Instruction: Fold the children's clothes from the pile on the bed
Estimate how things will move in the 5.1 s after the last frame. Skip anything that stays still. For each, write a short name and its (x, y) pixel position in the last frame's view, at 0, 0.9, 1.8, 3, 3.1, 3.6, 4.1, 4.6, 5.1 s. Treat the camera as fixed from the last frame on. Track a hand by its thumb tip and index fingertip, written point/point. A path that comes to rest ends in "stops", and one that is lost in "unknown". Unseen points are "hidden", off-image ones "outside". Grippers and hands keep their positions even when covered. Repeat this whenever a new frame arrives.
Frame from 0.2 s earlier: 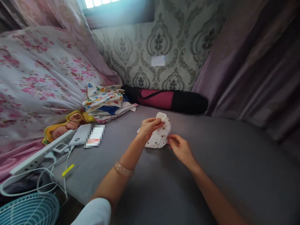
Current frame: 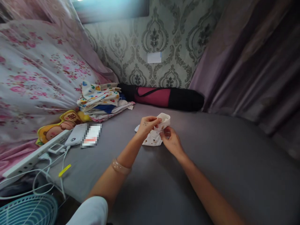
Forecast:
white baby shirt with hippo print: (156, 131) (160, 131) (167, 137) (184, 112) (188, 110) (187, 118) (180, 122) (183, 120) (184, 112)
left hand: (163, 120)/(161, 122) (160, 118)/(157, 120) (152, 135)/(151, 132) (164, 86)/(163, 87) (167, 89)/(166, 89) (171, 91)/(169, 93) (166, 96)/(163, 98) (162, 96)/(160, 97) (162, 94)/(156, 94)
right hand: (161, 132)/(163, 129) (171, 138)/(167, 130) (184, 126)/(184, 126) (224, 94)/(220, 95) (225, 94)/(220, 95) (221, 98)/(217, 100) (216, 104)/(210, 106) (214, 98)/(208, 99) (215, 97)/(209, 98)

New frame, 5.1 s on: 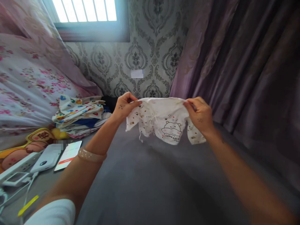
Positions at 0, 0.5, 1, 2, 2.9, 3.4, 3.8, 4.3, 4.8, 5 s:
white baby shirt with hippo print: (162, 119) (160, 135) (160, 130) (163, 129) (165, 121) (163, 124) (166, 119) (165, 129) (161, 159) (159, 163)
left hand: (143, 105)/(138, 105) (149, 112)/(149, 113) (150, 113)/(148, 114) (150, 106)/(147, 107) (146, 104)/(147, 106) (144, 102)/(143, 105) (146, 101)/(145, 101) (141, 104)/(140, 101) (133, 110)/(132, 110) (141, 127)/(140, 128)
right hand: (182, 106)/(180, 106) (177, 114)/(176, 113) (178, 113)/(177, 113) (179, 109)/(177, 111) (183, 105)/(181, 106) (184, 106)/(181, 107) (191, 104)/(188, 103) (204, 112)/(197, 109) (200, 121)/(195, 120) (180, 131)/(179, 133)

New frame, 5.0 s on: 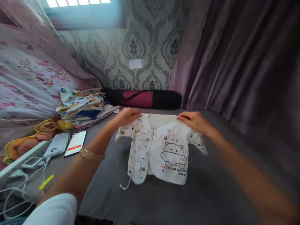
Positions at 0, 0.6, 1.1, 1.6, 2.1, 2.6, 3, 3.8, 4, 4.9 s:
white baby shirt with hippo print: (158, 148) (157, 148) (157, 143) (157, 141) (157, 138) (157, 137) stops
left hand: (141, 115)/(140, 117) (145, 124)/(144, 126) (146, 121)/(145, 123) (146, 120)/(144, 121) (123, 127)/(121, 129) (129, 130)/(125, 131) (127, 122)/(124, 124) (125, 124)/(124, 123) (138, 130)/(138, 131) (145, 142)/(146, 143)
right hand: (178, 118)/(177, 120) (170, 126)/(170, 128) (168, 123)/(169, 126) (169, 122)/(169, 124) (195, 131)/(196, 136) (191, 136)/(193, 138) (193, 131)/(194, 131) (200, 135)/(199, 133) (192, 132)/(190, 130) (158, 141)/(156, 143)

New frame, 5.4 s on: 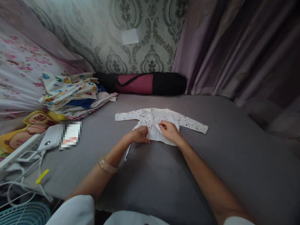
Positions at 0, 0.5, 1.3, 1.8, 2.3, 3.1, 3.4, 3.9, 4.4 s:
left hand: (149, 142)/(148, 135) (147, 128)/(148, 130) (159, 147)/(161, 145) (128, 119)/(129, 121) (147, 110)/(149, 109) (151, 107)/(151, 107) (153, 116)/(156, 117) stops
right hand: (160, 126)/(157, 126) (161, 124)/(157, 123) (156, 130)/(153, 131) (162, 123)/(160, 126) (170, 110)/(169, 110) (169, 109)/(166, 110) (158, 116)/(155, 116) stops

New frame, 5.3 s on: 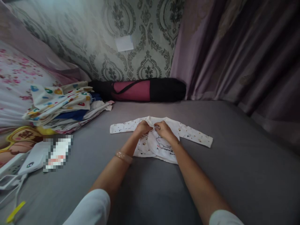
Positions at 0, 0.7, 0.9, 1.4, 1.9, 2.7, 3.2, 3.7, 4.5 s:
left hand: (151, 129)/(150, 130) (131, 143)/(129, 147) (135, 147)/(131, 153) (135, 147)/(132, 147) (135, 148)/(133, 149) (134, 148)/(133, 152) (130, 144)/(129, 148) (149, 157)/(151, 152) (144, 153)/(150, 154)
right hand: (156, 128)/(154, 126) (164, 128)/(161, 128) (177, 141)/(180, 146) (178, 154)/(181, 157) (157, 135)/(156, 137) (155, 127)/(154, 125) (152, 127)/(154, 123) (156, 147)/(155, 149) (154, 154)/(151, 156)

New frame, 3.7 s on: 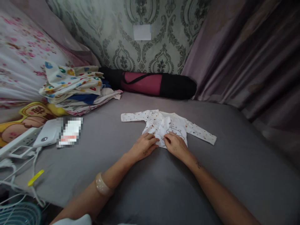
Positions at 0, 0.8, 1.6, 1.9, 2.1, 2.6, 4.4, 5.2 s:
left hand: (158, 146)/(160, 142) (154, 142)/(159, 143) (170, 141)/(172, 137) (191, 160)/(191, 155) (186, 154)/(188, 152) (189, 152)/(190, 153) (143, 112)/(143, 109) (124, 116)/(122, 117)
right hand: (165, 139)/(163, 140) (164, 144)/(160, 146) (204, 131)/(200, 128) (208, 135)/(208, 135) (210, 131)/(208, 130) (212, 128)/(209, 127) (204, 129)/(207, 126) (162, 117)/(161, 119)

